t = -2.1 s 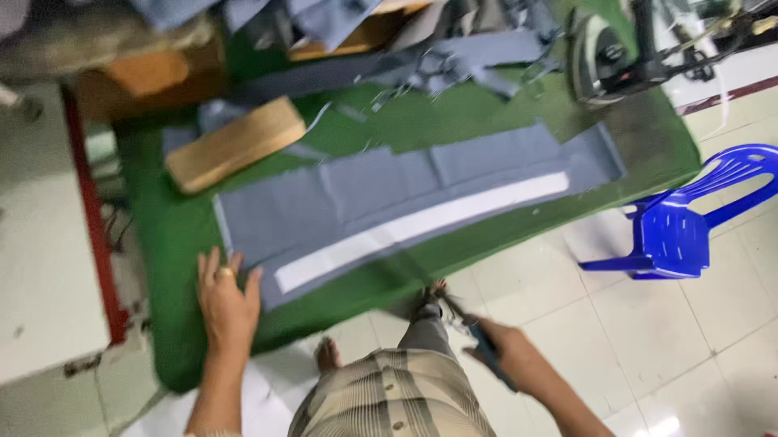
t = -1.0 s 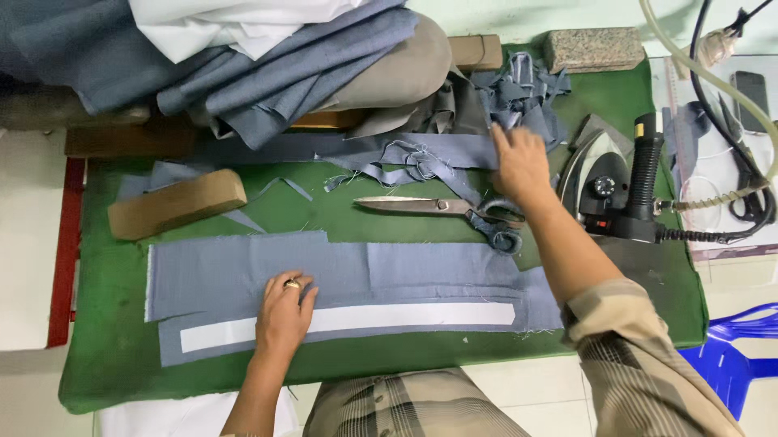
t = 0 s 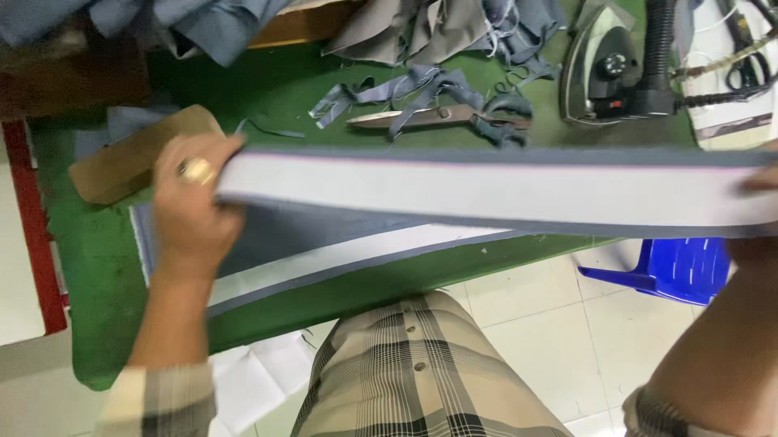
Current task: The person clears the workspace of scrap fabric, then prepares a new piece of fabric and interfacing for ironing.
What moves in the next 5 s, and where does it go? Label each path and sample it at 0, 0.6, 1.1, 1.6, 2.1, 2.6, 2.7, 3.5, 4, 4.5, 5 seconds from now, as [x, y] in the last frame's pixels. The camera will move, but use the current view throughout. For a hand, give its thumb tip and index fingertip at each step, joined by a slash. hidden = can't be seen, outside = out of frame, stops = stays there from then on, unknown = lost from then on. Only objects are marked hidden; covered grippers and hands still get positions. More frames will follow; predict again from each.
curved blue band with white interfacing: [346, 254] [346, 254] [346, 254] [346, 254] [387, 251] [410, 260] [401, 253] [412, 316] [529, 286] [621, 241] [720, 258]
straight blue band with white interfacing: [486, 192] [363, 252] [359, 256] [370, 245] [430, 236] [441, 235] [430, 233] [438, 305] [560, 292] [603, 236] [730, 247]
left hand: [229, 191]/[242, 147] [187, 306]/[191, 293] [196, 305]/[176, 308] [250, 281]/[233, 268] [382, 264]/[383, 190] [297, 344]/[293, 325] [278, 358]/[267, 345] [402, 325]/[435, 276] [456, 286]/[486, 263] [610, 235]/[707, 216] outside

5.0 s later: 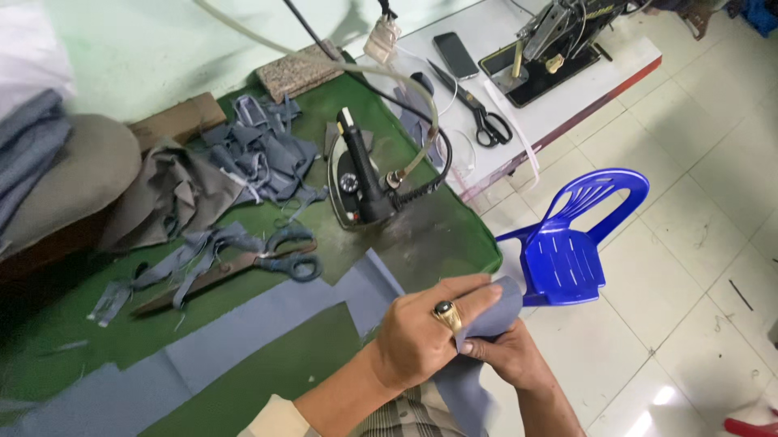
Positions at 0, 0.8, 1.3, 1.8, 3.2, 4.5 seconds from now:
curved blue band with white interfacing: [477, 340] [503, 104] [495, 112] stops
straight blue band with white interfacing: [486, 322] [503, 100] [494, 107] stops
small folded blue fabric strip: hidden [430, 88] [428, 92] [481, 67] stops
left hand: [475, 313]/[494, 297] [457, 254]/[452, 245] [457, 243]/[450, 233] [453, 259]/[448, 252] [257, 379]/[234, 359] [308, 360]/[297, 334]
right hand: [463, 351]/[458, 333] [510, 59]/[523, 60] [436, 67]/[438, 66] [509, 91]/[509, 93] [384, 302]/[392, 295] [395, 294]/[412, 298]

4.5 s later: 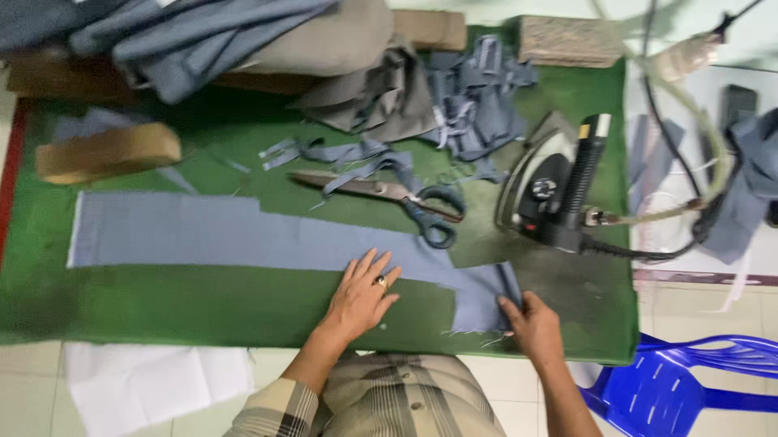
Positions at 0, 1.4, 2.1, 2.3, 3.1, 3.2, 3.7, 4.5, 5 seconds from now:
bunch of grey and blue fabric scraps: [371, 97] [252, 158] [294, 131] stops
tapered blue fabric offcut: [480, 103] [474, 104] [522, 103] [441, 146] [371, 238] [373, 239] [331, 253] [340, 246] [341, 229]
small tangled blue fabric trimming: hidden hidden hidden hidden [378, 254] [378, 254] [378, 254] [312, 272] [167, 184]
left hand: [395, 302]/[399, 274] [232, 173]/[213, 149] [295, 170]/[283, 162] [345, 238]/[341, 193] [281, 300]/[278, 278] [275, 307]/[274, 285] [184, 278]/[181, 267] [289, 265]/[290, 262] [264, 254]/[263, 240]
right hand: [503, 306]/[515, 320] [452, 143]/[483, 135] [599, 74]/[591, 91] [525, 110]/[515, 118] [447, 232]/[466, 223] [446, 229]/[469, 221] [444, 224]/[469, 215] [436, 228]/[445, 224] [434, 195]/[442, 194]

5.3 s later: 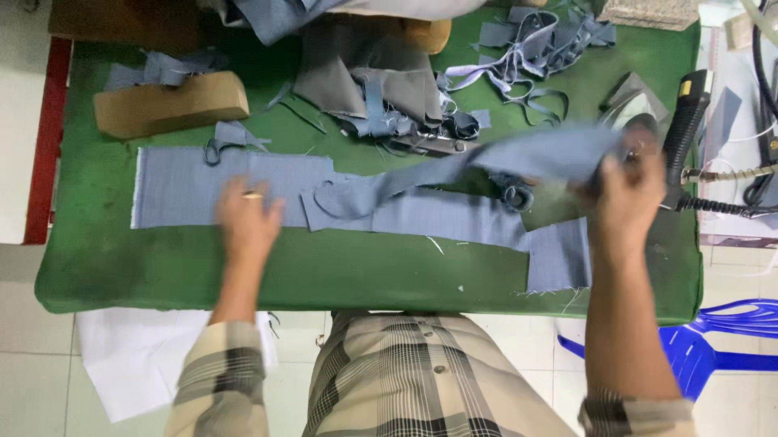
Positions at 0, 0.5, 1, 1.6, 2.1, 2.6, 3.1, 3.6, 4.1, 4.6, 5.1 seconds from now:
long notched blue fabric piece: [383, 214] [383, 214] [336, 222] [272, 199] [288, 109] [265, 120] [194, 141] [219, 213] [373, 210] [366, 214] [349, 218]
tapered blue fabric offcut: [480, 161] [464, 203] [473, 209] [467, 162] [495, 80] [424, 120] [472, 101] stops
left hand: [281, 207]/[266, 191] [222, 201]/[182, 191] [176, 206]/[164, 209] [99, 181]/[89, 187] [196, 255]/[176, 253] [192, 222]/[178, 228] [229, 266]/[215, 268] [222, 289]/[217, 296] [300, 260]/[296, 270] [296, 269]/[283, 259] [342, 269]/[338, 267]
right hand: [610, 167]/[622, 144] [574, 258]/[577, 244] [549, 258]/[570, 248] [551, 146]/[558, 148] [599, 71]/[596, 79] [447, 137]/[450, 156] [411, 177]/[419, 179] [349, 179]/[356, 189] [457, 184]/[460, 193] [448, 226]/[467, 228] [392, 250]/[393, 238]

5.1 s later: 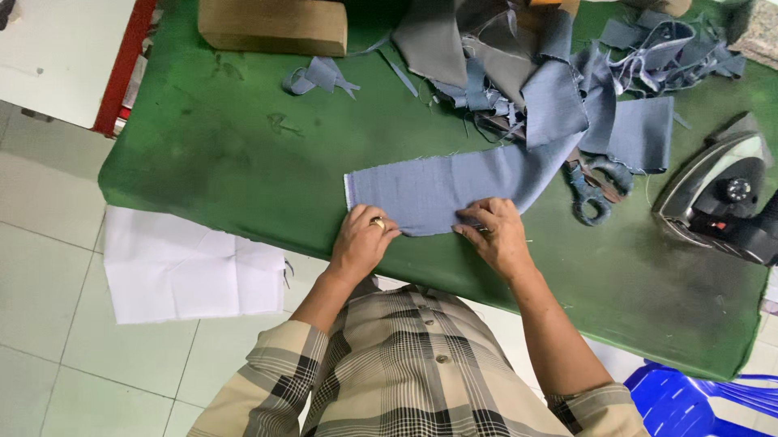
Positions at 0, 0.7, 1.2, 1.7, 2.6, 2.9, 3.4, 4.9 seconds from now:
long notched blue fabric piece: [468, 185] [460, 191] [455, 192] [444, 187] [448, 191] [442, 189] [448, 189] [471, 204]
left hand: [398, 238]/[394, 235] [398, 206]/[393, 192] [387, 208]/[376, 206] [411, 226]/[404, 214] [394, 207]/[391, 191] [393, 212]/[392, 198] [386, 186]/[382, 181] [397, 195]/[393, 193]
right hand: [456, 232]/[460, 220] [483, 198]/[484, 191] [488, 191]/[494, 185] [460, 200]/[458, 196] [480, 186]/[474, 190] [456, 202]/[455, 186] [502, 178]/[501, 175] [519, 223]/[519, 224]

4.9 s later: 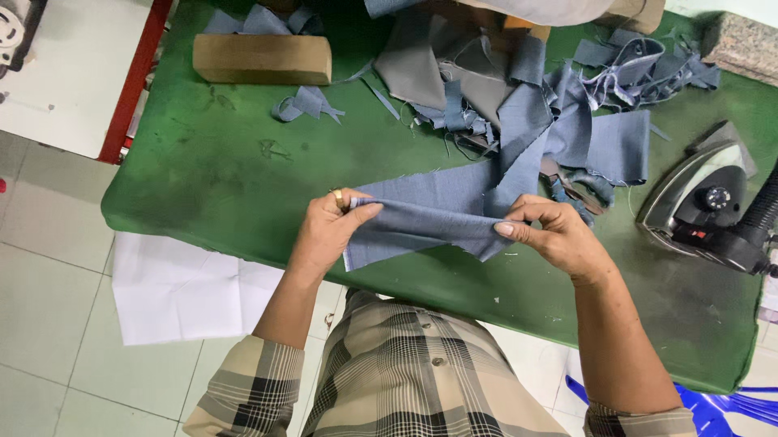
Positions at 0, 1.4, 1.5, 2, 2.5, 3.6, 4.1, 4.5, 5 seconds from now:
long notched blue fabric piece: [450, 218] [450, 216] [439, 209] [450, 209] [507, 217] [398, 203] [367, 224] [385, 197] [389, 231]
left hand: [377, 212]/[374, 211] [364, 280]/[368, 276] [360, 273]/[367, 267] [421, 277]/[444, 284] [440, 192]/[434, 189] [315, 180]/[317, 179] [280, 187]/[277, 177] [247, 184]/[244, 171] [340, 199]/[344, 201]
right hand: [496, 236]/[498, 237] [498, 217]/[498, 214] [499, 203]/[491, 197] [467, 276]/[469, 277] [617, 318]/[610, 330] [530, 322]/[530, 298] [510, 236]/[504, 225] [570, 242]/[568, 234] [519, 256]/[524, 270]

